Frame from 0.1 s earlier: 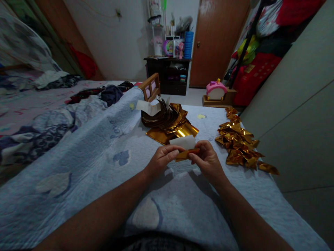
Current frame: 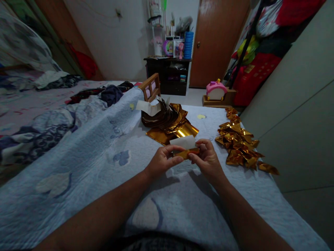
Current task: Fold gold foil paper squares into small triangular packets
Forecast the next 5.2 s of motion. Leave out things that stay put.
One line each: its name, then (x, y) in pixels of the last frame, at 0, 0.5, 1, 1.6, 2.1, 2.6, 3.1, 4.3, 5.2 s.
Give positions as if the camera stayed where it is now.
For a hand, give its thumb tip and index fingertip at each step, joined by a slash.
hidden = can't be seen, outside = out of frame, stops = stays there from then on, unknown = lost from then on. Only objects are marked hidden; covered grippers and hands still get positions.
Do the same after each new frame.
gold foil paper square with white backing: (185, 149) (184, 148) (185, 149) (185, 149) (185, 149) (185, 148) (186, 148) (185, 149) (182, 156)
left hand: (184, 158)/(185, 151) (184, 157)/(183, 152) (185, 156)/(181, 150) (186, 157)/(180, 149) (185, 156)/(178, 140) (188, 157)/(186, 149) (184, 151)/(182, 149) (179, 151)/(178, 155) (177, 159)/(177, 161)
right hand: (189, 154)/(196, 144) (190, 151)/(189, 152) (190, 151)/(190, 155) (190, 151)/(192, 157) (191, 151)/(192, 157) (191, 150)/(193, 155) (188, 152)/(189, 157) (187, 153)/(188, 159) (189, 158)/(191, 164)

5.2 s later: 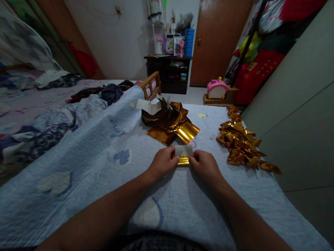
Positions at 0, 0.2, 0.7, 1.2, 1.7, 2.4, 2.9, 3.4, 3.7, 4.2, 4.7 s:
left hand: (177, 158)/(178, 160) (177, 158)/(177, 159) (176, 157)/(178, 150) (180, 162)/(181, 162) (179, 165)/(180, 161) (177, 165)/(182, 161) (178, 170)/(181, 162) (180, 167)/(182, 162) (180, 162)/(180, 164) (178, 156)/(183, 158) (175, 160)/(181, 161)
right hand: (190, 157)/(192, 163) (190, 158)/(192, 163) (192, 157)/(194, 155) (187, 156)/(186, 160) (179, 161)/(185, 159) (190, 162)/(192, 148) (198, 161)/(195, 153) (191, 164)/(187, 163) (190, 162)/(187, 161) (193, 160)/(190, 161) (189, 167)/(184, 167)

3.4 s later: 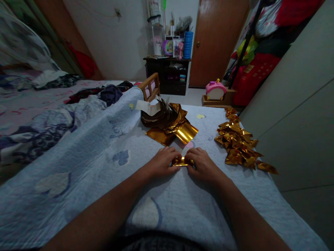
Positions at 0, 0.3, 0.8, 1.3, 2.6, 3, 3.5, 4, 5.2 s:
left hand: (179, 167)/(180, 162) (179, 162)/(179, 164) (177, 157)/(182, 159) (174, 160)/(180, 161) (181, 163)/(179, 165) stops

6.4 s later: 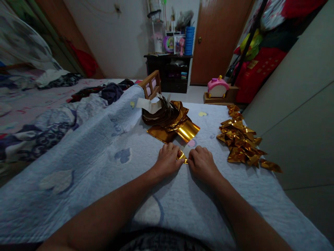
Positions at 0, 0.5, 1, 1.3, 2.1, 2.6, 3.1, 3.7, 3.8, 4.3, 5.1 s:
gold foil paper square with white backing: (184, 156) (183, 155) (185, 156) (184, 156) (188, 148) (187, 165) (184, 166) stops
left hand: (183, 159)/(179, 156) (183, 159)/(179, 156) (180, 159)/(180, 154) (181, 160)/(184, 147) (187, 154)/(186, 148) (188, 160)/(187, 151) (187, 161)/(185, 157) (183, 160)/(183, 160) stops
right hand: (189, 158)/(190, 159) (187, 159)/(187, 153) (193, 161)/(191, 150) (188, 159)/(188, 147) (185, 155)/(189, 146) (188, 156)/(188, 155) (188, 158)/(188, 156) (189, 159)/(189, 159) (190, 160)/(189, 160) (192, 163)/(188, 165) (191, 164)/(188, 167)

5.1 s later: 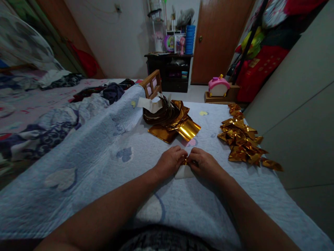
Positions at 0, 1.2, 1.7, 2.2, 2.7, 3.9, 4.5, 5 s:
left hand: (185, 157)/(187, 160) (186, 163)/(186, 164) (185, 164)/(184, 164) (184, 166)/(186, 164) (185, 166)/(187, 163) (185, 167)/(187, 165) (186, 167)/(188, 164) (181, 161)/(186, 150)
right hand: (192, 162)/(189, 166) (196, 162)/(187, 167) (196, 163)/(189, 168) (196, 164)/(190, 169) (198, 165)/(190, 168) (202, 175)/(193, 173) (194, 158)/(194, 162) (190, 160)/(191, 162)

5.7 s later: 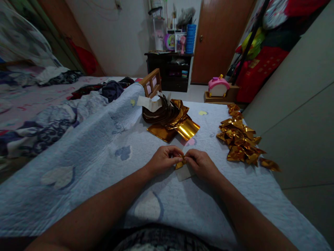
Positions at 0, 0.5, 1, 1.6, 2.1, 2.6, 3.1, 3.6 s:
gold foil paper square with white backing: (183, 167) (181, 166) (184, 162) (182, 155) (180, 159) (180, 157) stops
left hand: (184, 160)/(184, 156) (183, 156)/(184, 151) (185, 160)/(187, 160) (182, 150)/(183, 148) (182, 155)/(185, 153) (181, 154)/(184, 152) (178, 158)/(179, 157) (175, 160)/(177, 161)
right hand: (186, 158)/(185, 163) (186, 157)/(185, 162) (185, 154)/(189, 154) (190, 163)/(183, 150) (185, 167)/(178, 164) (180, 166)/(178, 169) (179, 163)/(178, 164) (180, 161)/(181, 162)

